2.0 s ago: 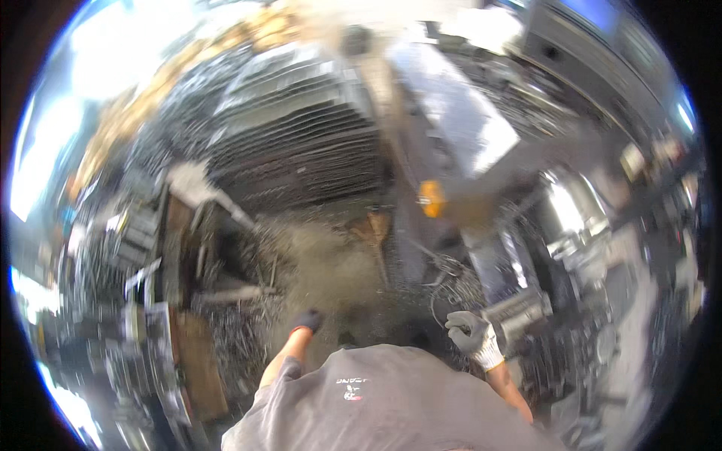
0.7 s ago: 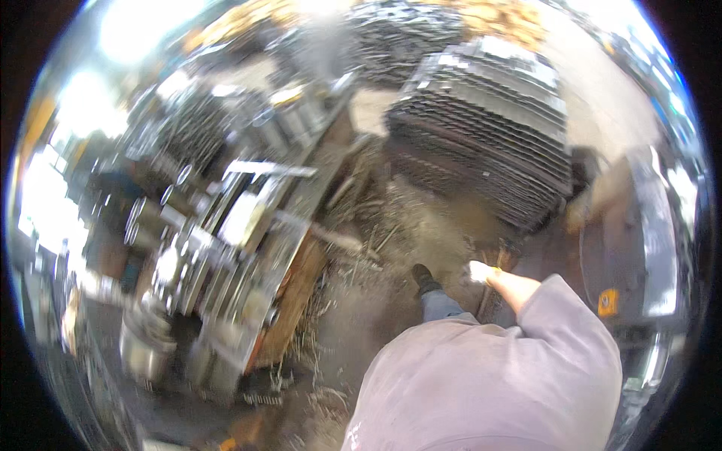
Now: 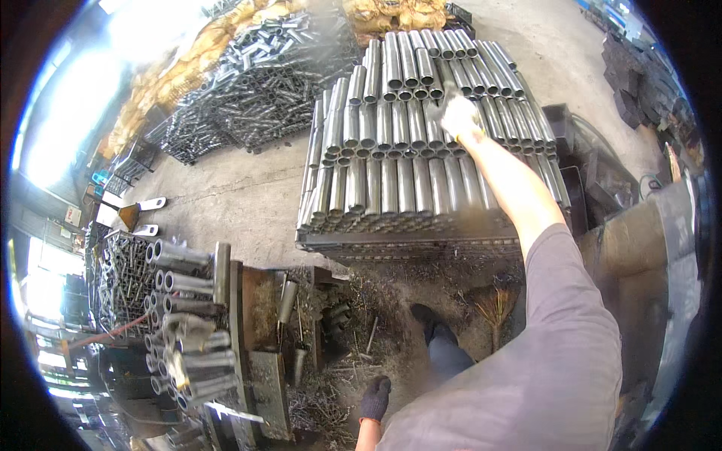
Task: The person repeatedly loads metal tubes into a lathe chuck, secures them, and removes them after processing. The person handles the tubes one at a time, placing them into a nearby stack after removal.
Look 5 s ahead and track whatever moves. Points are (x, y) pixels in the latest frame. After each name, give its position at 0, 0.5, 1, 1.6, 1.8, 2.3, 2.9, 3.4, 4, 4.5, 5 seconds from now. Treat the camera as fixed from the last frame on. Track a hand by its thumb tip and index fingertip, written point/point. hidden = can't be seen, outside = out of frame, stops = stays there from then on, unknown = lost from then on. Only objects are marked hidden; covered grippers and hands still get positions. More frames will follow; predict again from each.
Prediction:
steel tube: (410, 62) (416, 65) (390, 285) outside outside outside outside stops
steel tube: (424, 64) (429, 61) (385, 257) outside outside outside stops
left hand: (385, 382)/(383, 382) (374, 395)/(371, 395) (383, 385)/(366, 382) outside outside outside outside outside outside outside outside
right hand: (431, 111)/(451, 88) (432, 75)/(439, 67) (428, 251)/(410, 257) outside outside outside outside outside outside outside unknown

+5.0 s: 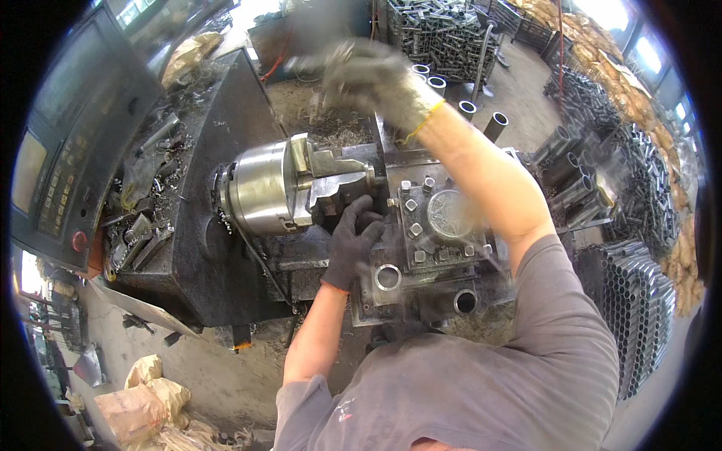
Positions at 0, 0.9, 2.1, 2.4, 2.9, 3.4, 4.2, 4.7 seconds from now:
steel tube: (370, 176) hidden (398, 147) (400, 172) (402, 178) (397, 177) (400, 167) (536, 146)
left hand: (382, 226)/(368, 199) (373, 176)/(370, 160) (333, 240)/(307, 218) (303, 313)/(303, 309) (224, 356)/(239, 358) (221, 354)/(235, 357) (224, 352)/(237, 357) (176, 331)/(163, 328)
right hand: (341, 77)/(329, 64) (395, 181)/(390, 181) (435, 142)/(434, 132) (430, 183)/(435, 166) (425, 185)/(430, 174) (424, 185)/(428, 174) (420, 178)/(408, 159) (523, 164)/(525, 135)

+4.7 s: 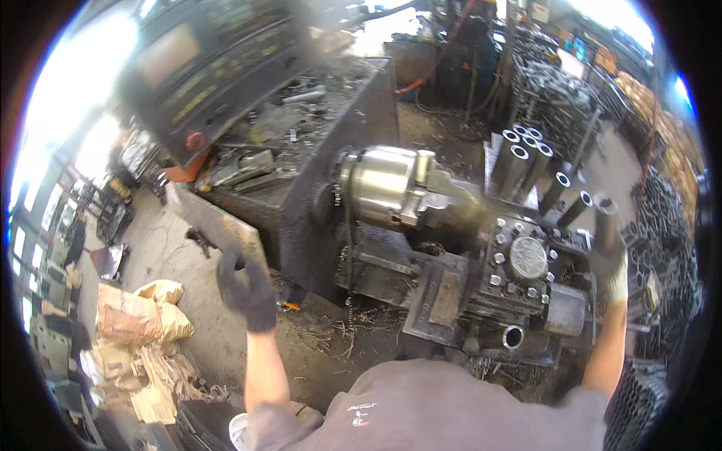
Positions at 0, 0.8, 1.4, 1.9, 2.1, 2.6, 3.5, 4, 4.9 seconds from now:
steel tube: (607, 229) (557, 371) outside outside outside stops
left hand: (248, 259)/(236, 250) (394, 358)/(386, 340) outside outside outside outside unknown
right hand: (593, 242)/(601, 216) (530, 385)/(538, 361) outside/(305, 448) outside outside unknown

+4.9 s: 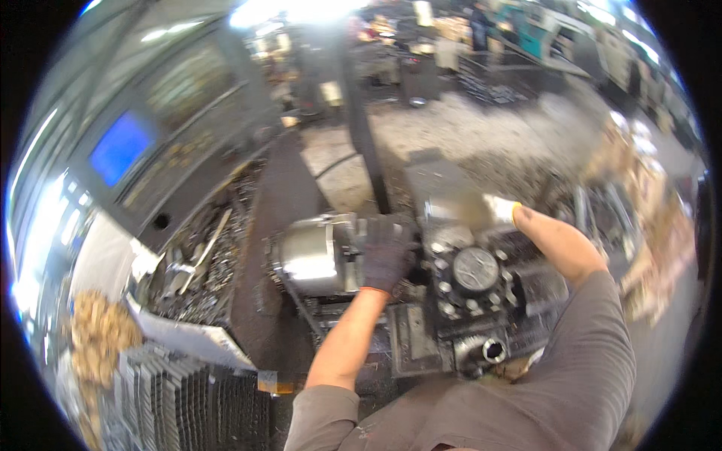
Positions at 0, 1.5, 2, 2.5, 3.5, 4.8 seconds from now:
steel tube: (457, 210) (440, 231) (434, 234) (410, 223) (493, 359) hidden
left hand: (408, 253)/(405, 223) (284, 385)/(289, 377) (269, 392)/(280, 388) (270, 393)/(278, 388) (284, 209)/(257, 182) outside
right hand: (477, 225)/(476, 215) (466, 229)/(466, 221) (464, 238)/(461, 230) (404, 236)/(391, 215) (471, 366)/(461, 357) outside

